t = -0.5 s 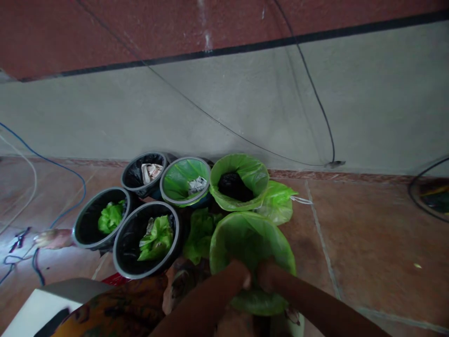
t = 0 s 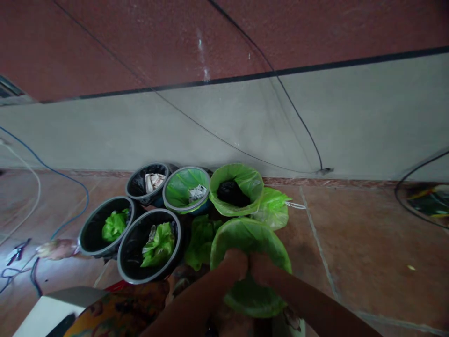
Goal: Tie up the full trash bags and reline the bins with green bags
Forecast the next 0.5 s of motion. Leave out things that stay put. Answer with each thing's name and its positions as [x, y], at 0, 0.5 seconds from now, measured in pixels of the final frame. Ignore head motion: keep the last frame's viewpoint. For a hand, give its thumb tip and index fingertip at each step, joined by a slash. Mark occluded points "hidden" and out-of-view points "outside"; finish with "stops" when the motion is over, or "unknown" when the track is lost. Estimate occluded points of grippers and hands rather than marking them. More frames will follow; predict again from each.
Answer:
right hand: [258, 278]/[249, 275] [258, 252]/[252, 250]

